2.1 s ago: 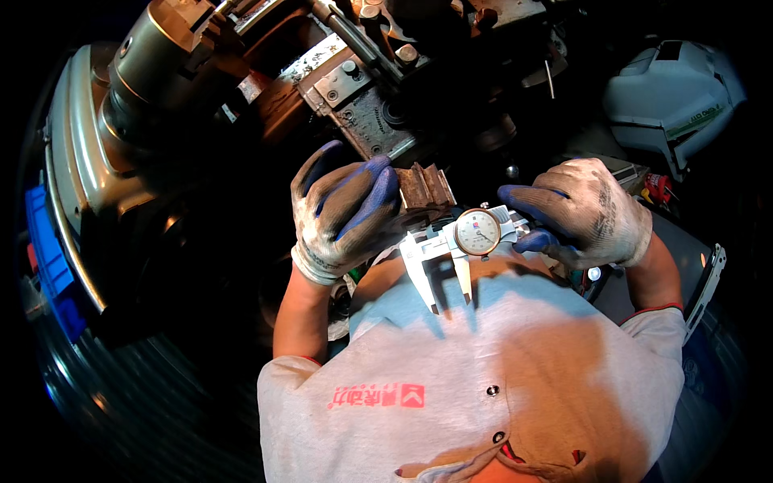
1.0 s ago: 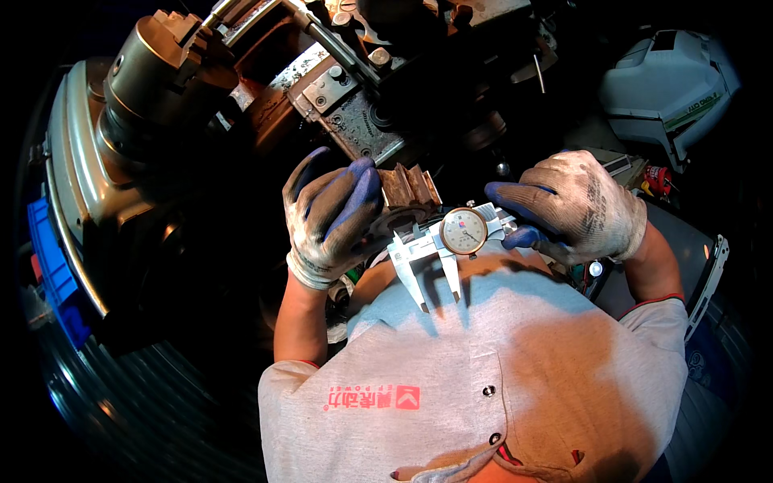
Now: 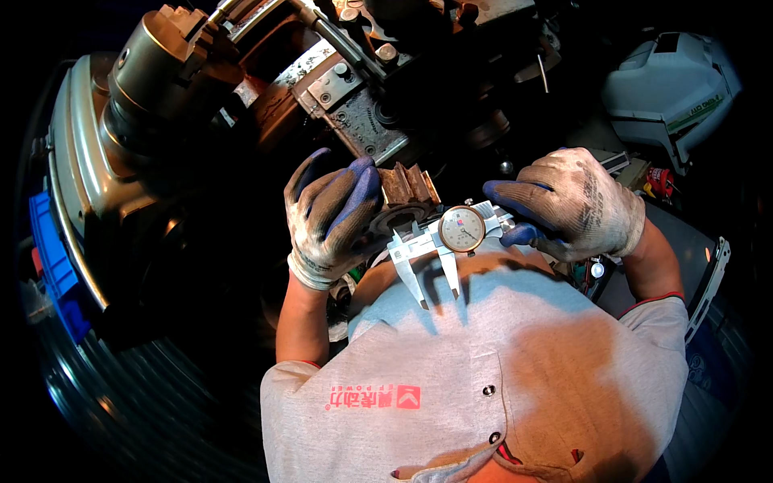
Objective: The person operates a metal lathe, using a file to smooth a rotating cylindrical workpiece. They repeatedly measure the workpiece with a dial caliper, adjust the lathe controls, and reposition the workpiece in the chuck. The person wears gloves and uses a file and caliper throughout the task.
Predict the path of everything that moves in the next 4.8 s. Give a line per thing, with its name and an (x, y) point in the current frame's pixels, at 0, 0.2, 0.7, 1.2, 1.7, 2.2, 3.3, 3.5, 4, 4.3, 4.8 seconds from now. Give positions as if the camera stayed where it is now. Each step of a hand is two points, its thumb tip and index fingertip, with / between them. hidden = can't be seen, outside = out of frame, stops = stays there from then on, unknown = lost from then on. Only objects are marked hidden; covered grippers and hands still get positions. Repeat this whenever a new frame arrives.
dial caliper: (454, 232) (456, 221) (436, 210) (427, 209) (369, 177) (163, 168) (47, 180) stops
small steel gear: (402, 198) (409, 188) (188, 259) (57, 219) (61, 221) (61, 221) (61, 221) (61, 221) (61, 221) (57, 209) (43, 220)
left hand: (390, 229)/(380, 197) (379, 207)/(380, 177) (221, 284)/(138, 248) (58, 212)/(58, 217) (61, 232)/(51, 252) (233, 221)/(237, 190) (50, 203)/(49, 212) (48, 205)/(46, 210) (51, 208)/(49, 211) (68, 211)/(63, 188) (62, 225)/(50, 203)
right hand: (510, 245)/(497, 191) (514, 233)/(494, 181) (472, 243)/(461, 192) (455, 234)/(452, 204) (401, 211)/(397, 175) (251, 216)/(216, 174) (359, 202)/(347, 176) (359, 208)/(347, 182) (370, 215)/(361, 189) (377, 211)/(370, 185) (363, 213)/(355, 192)

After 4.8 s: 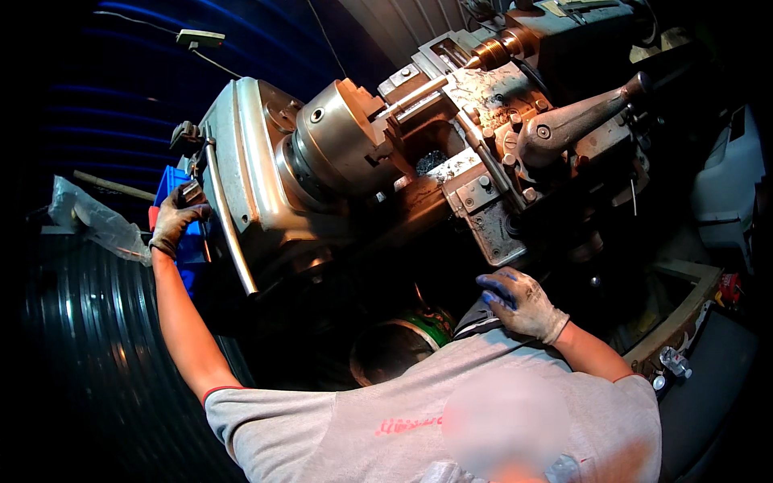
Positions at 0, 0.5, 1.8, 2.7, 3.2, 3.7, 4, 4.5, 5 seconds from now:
small steel gear: (191, 194) (171, 139) (455, 77) (424, 94) (428, 96) (428, 101) (419, 92) stops
left hand: (203, 209)/(195, 184) (187, 179)/(171, 139) (476, 104)/(465, 96) (485, 125)/(461, 118) (351, 114)/(325, 95) (354, 116)/(326, 97) (355, 113)/(321, 100) (339, 114)/(309, 104) (431, 114)/(404, 71)
right hand: (487, 298)/(484, 281) (577, 204)/(560, 149) (474, 88)/(454, 62) (442, 110)/(408, 80) (439, 109)/(418, 90) (442, 113)/(413, 92) (431, 104)/(416, 88) (647, 34)/(633, 16) (667, 271)/(658, 260)

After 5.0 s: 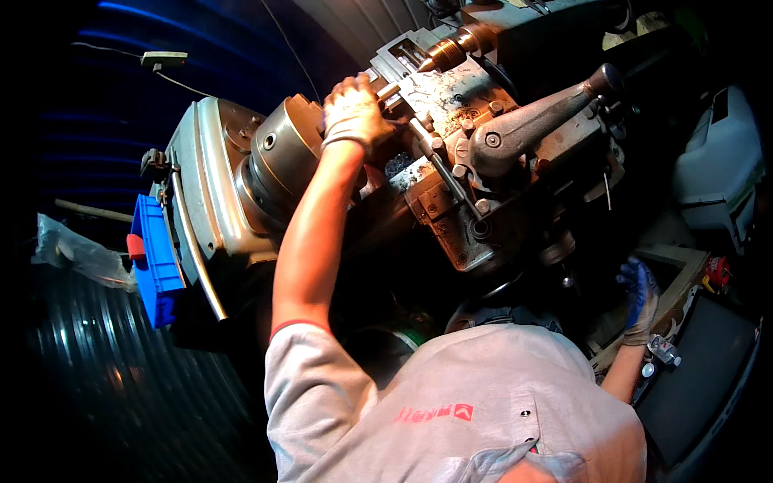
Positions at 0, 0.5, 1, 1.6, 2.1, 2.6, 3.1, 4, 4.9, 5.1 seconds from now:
small steel gear: (370, 101) (374, 99) (375, 100) (373, 99) (386, 87) (409, 69) (352, 93) (356, 99) stops
left hand: (387, 121)/(357, 80) (384, 120)/(369, 85) (380, 120)/(365, 82) (377, 118)/(367, 101) (391, 108)/(385, 76) (416, 89)/(405, 56) (360, 105)/(350, 80) (364, 103)/(362, 84) stops
right hand: (646, 268)/(636, 256) (624, 265)/(614, 259) (599, 253)/(594, 245) (584, 247)/(581, 239) (576, 252)/(577, 242) (573, 255)/(575, 244) (572, 255)/(576, 243) stops

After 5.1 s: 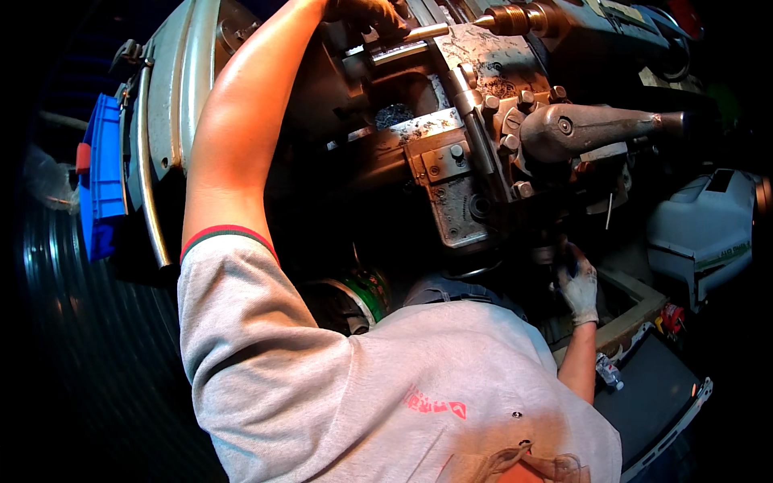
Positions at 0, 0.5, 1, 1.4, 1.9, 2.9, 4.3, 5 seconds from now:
left hand: (399, 28)/(399, 13) (395, 29)/(402, 15) (375, 24)/(381, 1) (373, 23)/(380, 2) (386, 29)/(380, 6) (402, 21)/(388, 10) (396, 19)/(386, 0) (408, 19)/(388, 18)
right hand: (558, 264)/(570, 244) (554, 271)/(569, 247) (552, 273)/(568, 249) (557, 269)/(570, 248) (560, 272)/(570, 247) (564, 271)/(571, 253) (510, 53)/(488, 29) (552, 166)/(543, 105)

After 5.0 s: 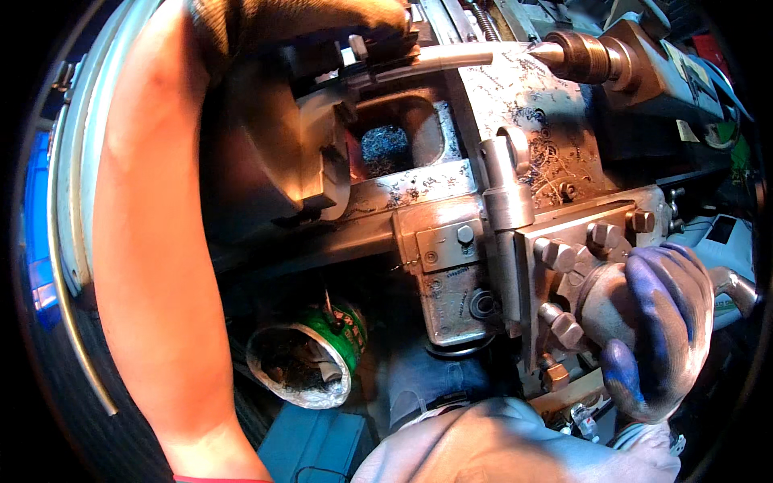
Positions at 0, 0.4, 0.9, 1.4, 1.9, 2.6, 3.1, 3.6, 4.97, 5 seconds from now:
small steel gear: (393, 42) (395, 42) (394, 40) (394, 27) (385, 20) outside hidden (61, 195) (75, 195) (67, 208)
left hand: (439, 29)/(394, 21) (426, 14)/(391, 11) (431, 17)/(398, 13) (433, 32)/(413, 19) (426, 47)/outside (367, 15)/outside unknown
right hand: (609, 354)/(639, 276) (614, 332)/(646, 258) (600, 330)/(644, 256) (590, 335)/(634, 262) (590, 332)/(634, 262) (589, 317)/(628, 256) (605, 293)/(636, 247) (605, 270)/(632, 227) (594, 273)/(626, 226) (590, 275)/(623, 226)

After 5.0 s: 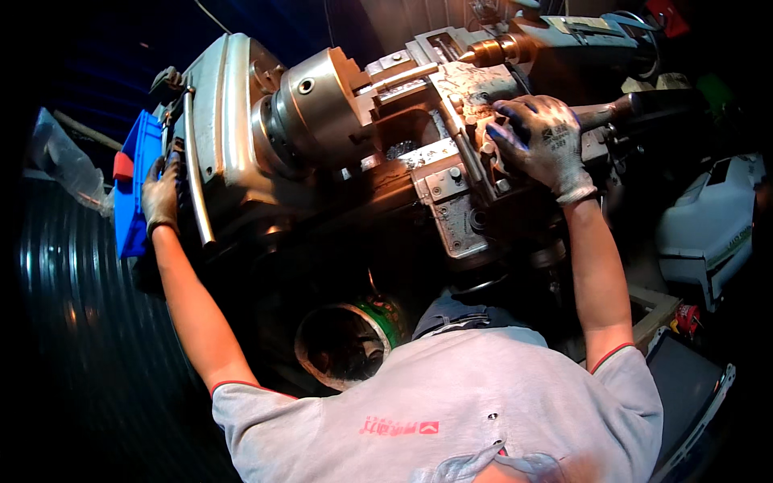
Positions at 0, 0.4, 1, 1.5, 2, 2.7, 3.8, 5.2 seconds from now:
small steel gear: (176, 165) (185, 152) (185, 152) (185, 152) (185, 152) (185, 152) hidden hidden
tool post locking lever: (587, 117) (587, 117) (587, 117) (533, 93) (484, 68) (565, 123) (521, 110) (521, 110)
steel T-handle wrench: hidden hidden hidden hidden hidden hidden (591, 213) (449, 111)
left hand: (174, 164)/(171, 153) (279, 210)/(271, 174) (444, 114)/(461, 112) (462, 114)/(473, 113) (465, 113)/(474, 114) (461, 107)/(473, 112) (429, 116)/(438, 118) (421, 127)/(419, 102)
right hand: (496, 129)/(508, 107) (615, 121)/(615, 97) (676, 105)/(666, 82) (509, 35)/(505, 40) (452, 58)/(463, 66) (645, 89)/(615, 84) (599, 204)/(609, 185) (511, 129)/(468, 100)

